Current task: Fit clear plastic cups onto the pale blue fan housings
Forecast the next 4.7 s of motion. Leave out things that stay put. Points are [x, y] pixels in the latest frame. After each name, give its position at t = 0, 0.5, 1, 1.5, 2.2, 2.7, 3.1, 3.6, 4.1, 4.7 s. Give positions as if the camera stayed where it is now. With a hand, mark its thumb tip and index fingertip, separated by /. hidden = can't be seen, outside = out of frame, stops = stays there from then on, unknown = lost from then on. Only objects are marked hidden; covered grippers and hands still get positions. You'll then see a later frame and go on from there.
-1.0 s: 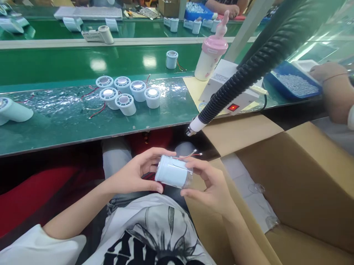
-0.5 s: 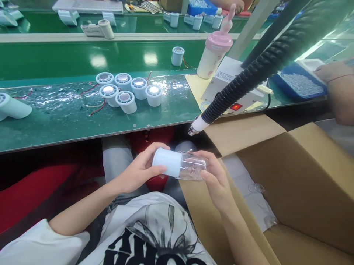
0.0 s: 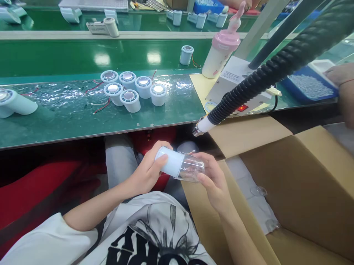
pale blue fan housing: [170, 161] [179, 175] [179, 171] [179, 178] [176, 179] [176, 181] [175, 183] [174, 185] [174, 184] [176, 180]
clear plastic cup: [190, 169] [183, 175] [187, 175] [185, 181] [180, 181] [180, 182] [180, 184] [179, 186] [178, 185] [178, 180]
left hand: [168, 153]/[173, 152] [175, 196]/[184, 154] [176, 183]/[180, 156] [170, 195]/[177, 160] [168, 201]/[179, 160] [168, 201]/[182, 164] [166, 204]/[182, 166] [166, 205]/[182, 169] [168, 202]/[182, 169] [169, 200]/[181, 159]
right hand: [196, 173]/[194, 157] [186, 193]/[188, 168] [185, 188]/[187, 177] [182, 195]/[190, 169] [182, 197]/[188, 173] [186, 196]/[187, 170] [190, 185]/[188, 173] [191, 169]/[185, 179] [188, 164]/[181, 200] [183, 196]/[182, 166]

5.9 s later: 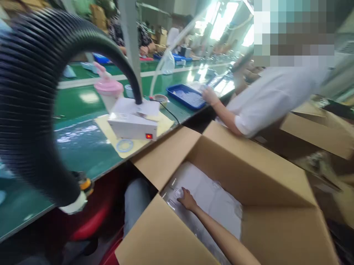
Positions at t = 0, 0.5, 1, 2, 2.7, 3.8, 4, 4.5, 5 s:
clear plastic cup: [179, 194] [163, 217] outside outside hidden hidden hidden hidden hidden

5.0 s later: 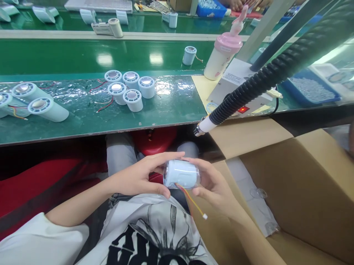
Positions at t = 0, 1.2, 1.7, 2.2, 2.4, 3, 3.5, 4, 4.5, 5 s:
pale blue fan housing: [181, 174] [159, 46] [169, 42] stops
clear plastic cup: [183, 175] [160, 48] [169, 45] stops
pale blue fan housing: [147, 87] hidden [143, 83] [145, 133] [153, 153] [162, 177] [169, 166] [176, 168] [192, 138] [184, 149]
clear plastic cup: hidden hidden hidden hidden [255, 169] [184, 160] [179, 170] [182, 169] [197, 140] [190, 152]
left hand: [172, 196]/[185, 156] [162, 54]/[157, 50] [150, 97]/[145, 84] [149, 115]/[154, 131] [157, 133]/[162, 147] [173, 159]/[174, 168] [177, 177]/[178, 157] [176, 182]/[182, 155] [191, 147]/[194, 130] [184, 160]/[188, 140]

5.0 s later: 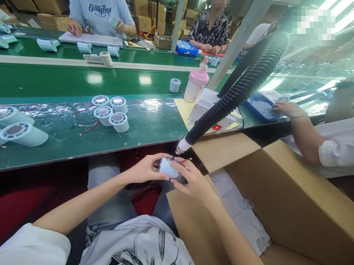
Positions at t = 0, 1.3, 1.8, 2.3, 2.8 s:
pale blue fan housing: [169, 169] [160, 187] [160, 189] [160, 193] [160, 194]
clear plastic cup: [175, 171] [166, 188] [166, 190] [165, 194] [166, 195]
left hand: [169, 180]/[173, 159] [158, 211]/[170, 171] [156, 213]/[169, 173] [155, 217]/[170, 176] [156, 214]/[170, 184]
right hand: [174, 178]/[169, 163] [173, 205]/[174, 179] [176, 195]/[174, 178] [178, 183]/[169, 188] [179, 176]/[169, 212]

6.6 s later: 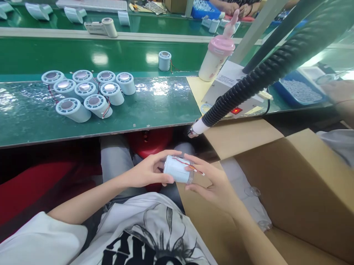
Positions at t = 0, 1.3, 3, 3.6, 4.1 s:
pale blue fan housing: [177, 169] [176, 174] [164, 36] stops
clear plastic cup: [183, 172] [181, 175] [163, 38] stops
pale blue fan housing: [98, 106] [98, 106] [98, 106] [93, 109] [82, 127]
left hand: [176, 181]/[181, 153] [169, 194]/[184, 159] [2, 110]/[3, 107] [107, 108]/[88, 105] [76, 118]/[89, 118]
right hand: [187, 186]/[183, 168] [191, 173]/[186, 165] unknown

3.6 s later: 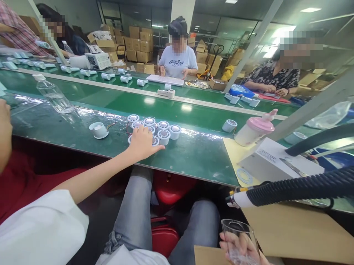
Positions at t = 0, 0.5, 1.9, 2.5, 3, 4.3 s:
pale blue fan housing: [150, 142] [146, 157] [144, 191] [181, 217] [187, 223] [188, 235]
clear plastic cup: hidden hidden [174, 205] [189, 223] [193, 229] [193, 239]
left hand: [162, 145]/[149, 139] [151, 153]/[153, 152] [154, 177]/[154, 185] [181, 240]/[189, 209] [185, 237]/[194, 207] [177, 258]/[198, 217]

